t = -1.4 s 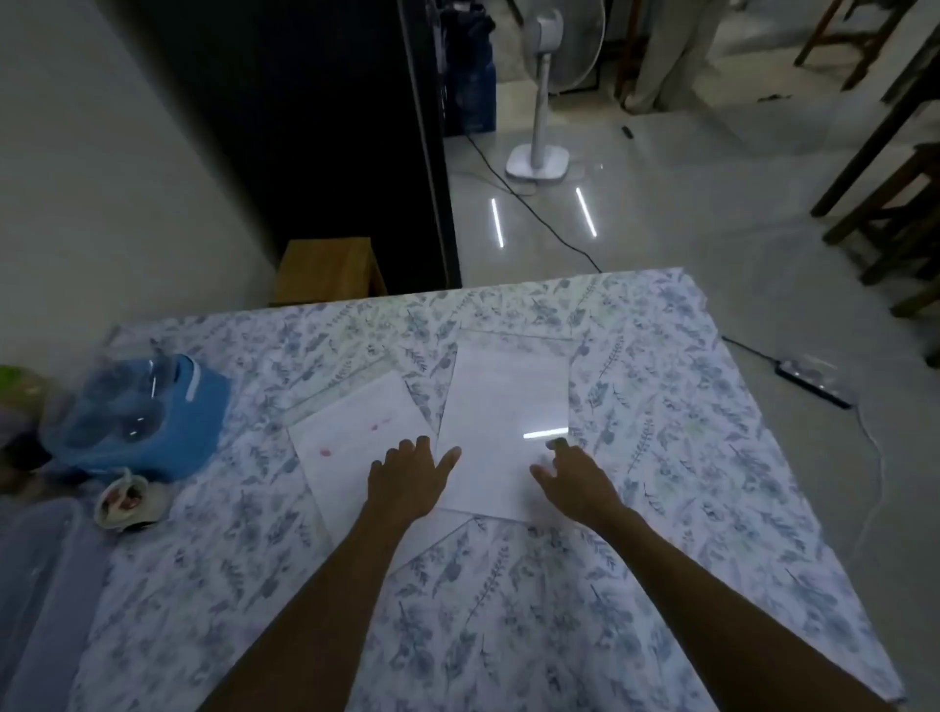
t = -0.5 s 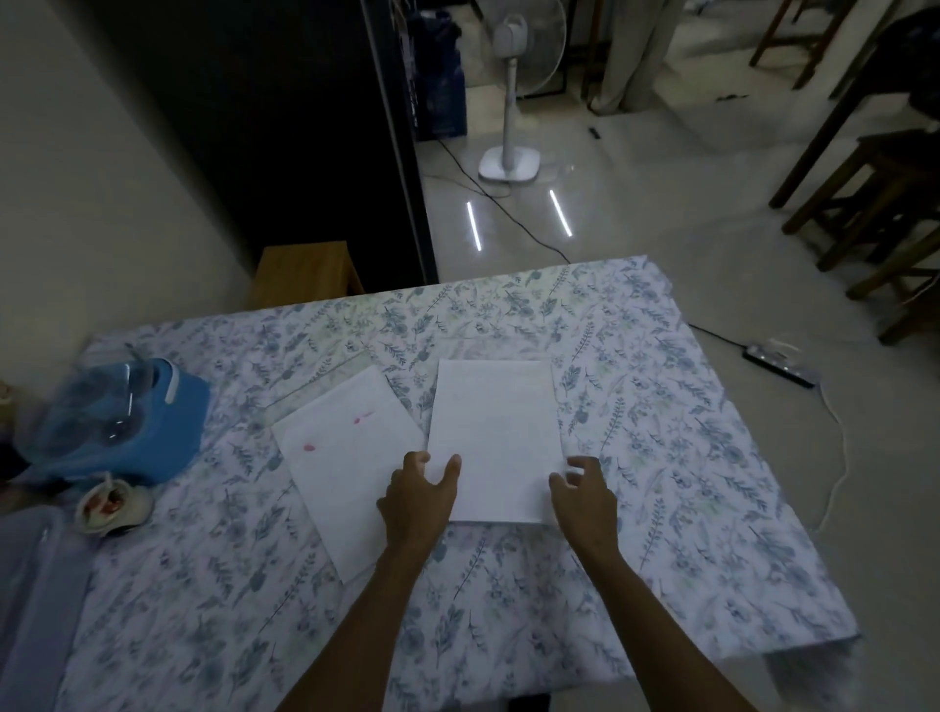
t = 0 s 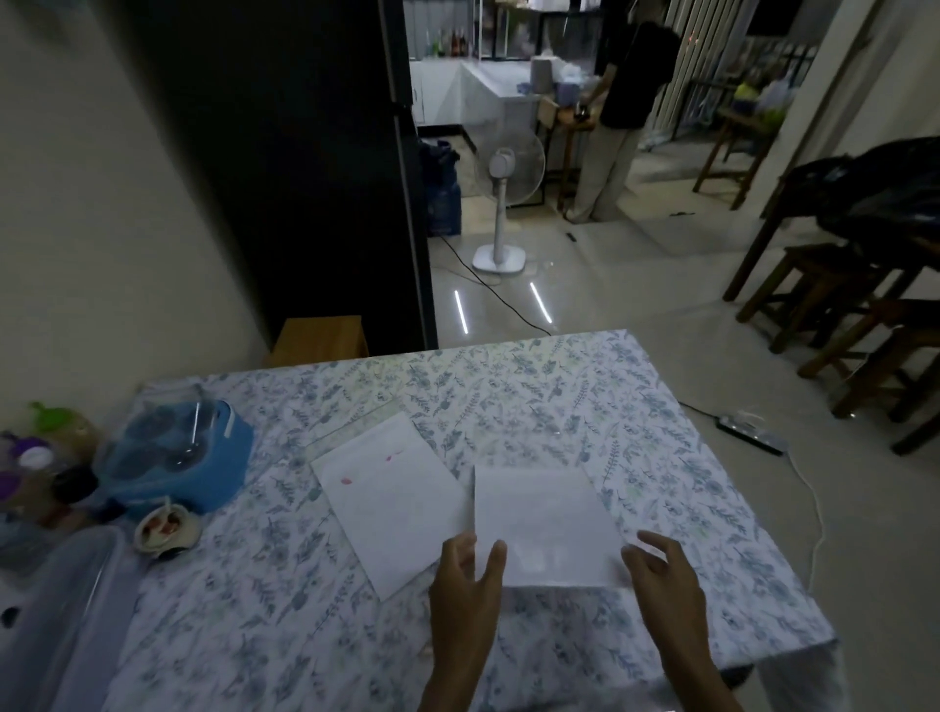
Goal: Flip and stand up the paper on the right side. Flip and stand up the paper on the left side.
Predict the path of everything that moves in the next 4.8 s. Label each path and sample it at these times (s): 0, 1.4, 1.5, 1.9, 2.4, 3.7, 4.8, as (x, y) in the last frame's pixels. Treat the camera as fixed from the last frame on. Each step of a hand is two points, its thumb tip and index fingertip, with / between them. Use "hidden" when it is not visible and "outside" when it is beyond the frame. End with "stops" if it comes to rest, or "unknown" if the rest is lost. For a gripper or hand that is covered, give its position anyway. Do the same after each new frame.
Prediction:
Thai food menu in clear stand: (543, 524) (539, 389) stops
Chinese food menu in clear stand: (391, 498) (391, 498) (391, 498) (391, 498) (391, 498) (351, 449) (365, 406)
left hand: (504, 543)/(479, 538) (488, 362)/(482, 363) (488, 367)/(483, 370) (480, 440)/(457, 431) (386, 523)/(367, 520) (275, 426)/(279, 435) (312, 413)/(305, 401)
right hand: (628, 543)/(633, 532) (588, 427)/(587, 434) (587, 442)/(586, 446) (554, 480)/(557, 470) (466, 508)/(473, 493) (424, 417)/(424, 405) (423, 353)/(420, 371)

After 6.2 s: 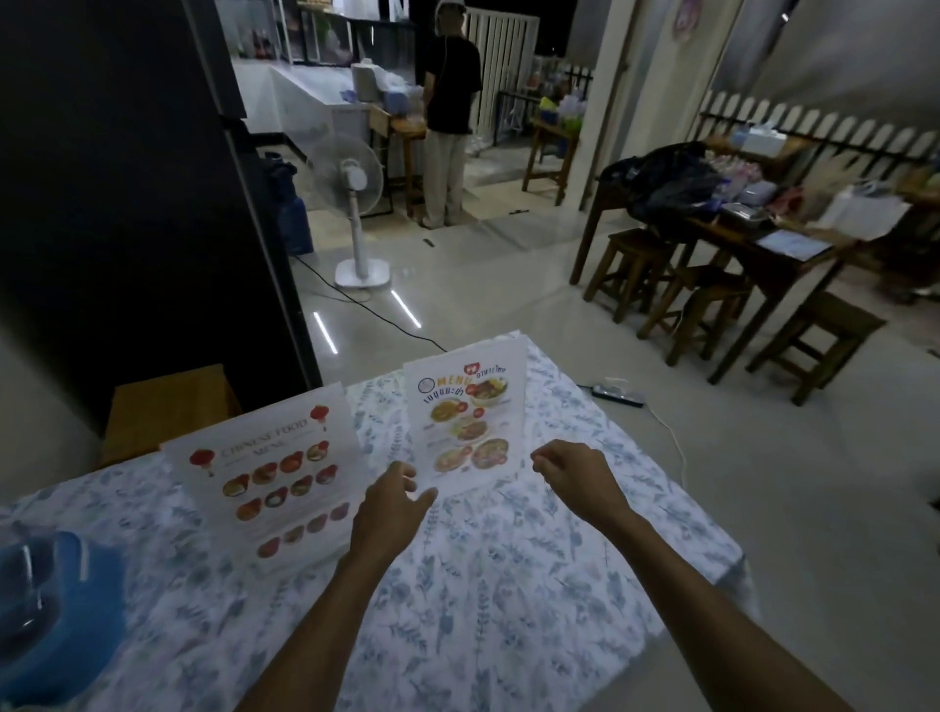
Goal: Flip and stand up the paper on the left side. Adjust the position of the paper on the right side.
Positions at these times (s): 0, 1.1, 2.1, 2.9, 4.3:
Thai food menu in clear stand: (467, 418) (469, 414) (486, 373) (497, 286) (494, 304)
left hand: (435, 486)/(413, 475) (435, 448)/(419, 456) (455, 392)/(440, 399) (482, 311)/(470, 320) (477, 327)/(465, 327)
right hand: (537, 458)/(533, 458) (500, 436)/(516, 426) (513, 386)/(526, 384) (522, 298)/(532, 296) (524, 322)/(530, 322)

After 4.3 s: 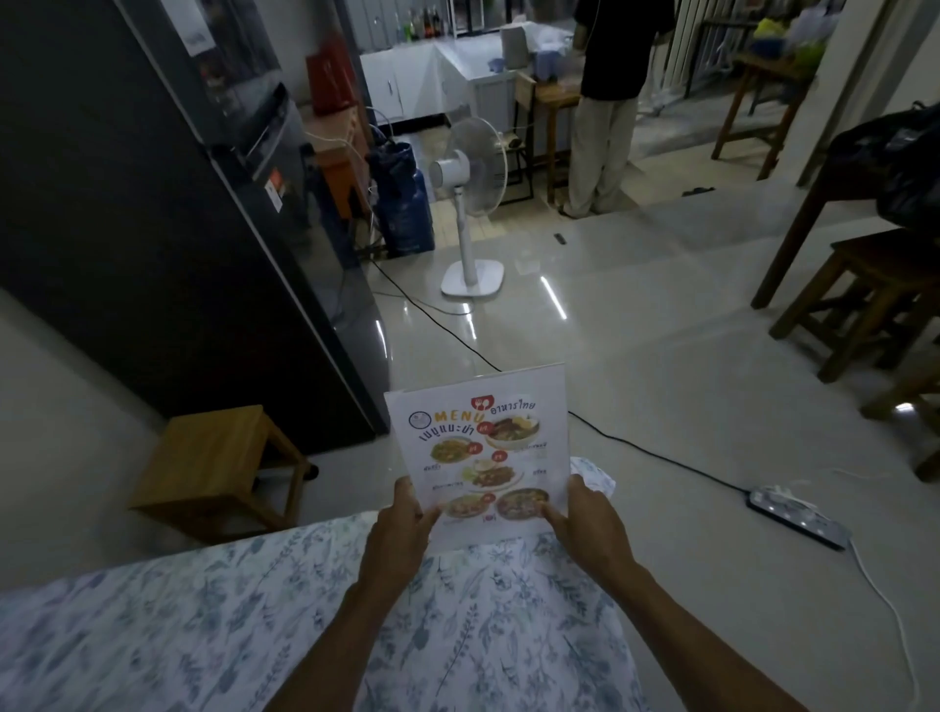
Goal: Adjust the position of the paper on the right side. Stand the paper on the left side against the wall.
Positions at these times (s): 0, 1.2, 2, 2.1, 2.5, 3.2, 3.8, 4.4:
left hand: (441, 502)/(420, 499) outside outside outside outside outside outside outside
right hand: (539, 498)/(561, 490) outside outside outside outside outside outside outside

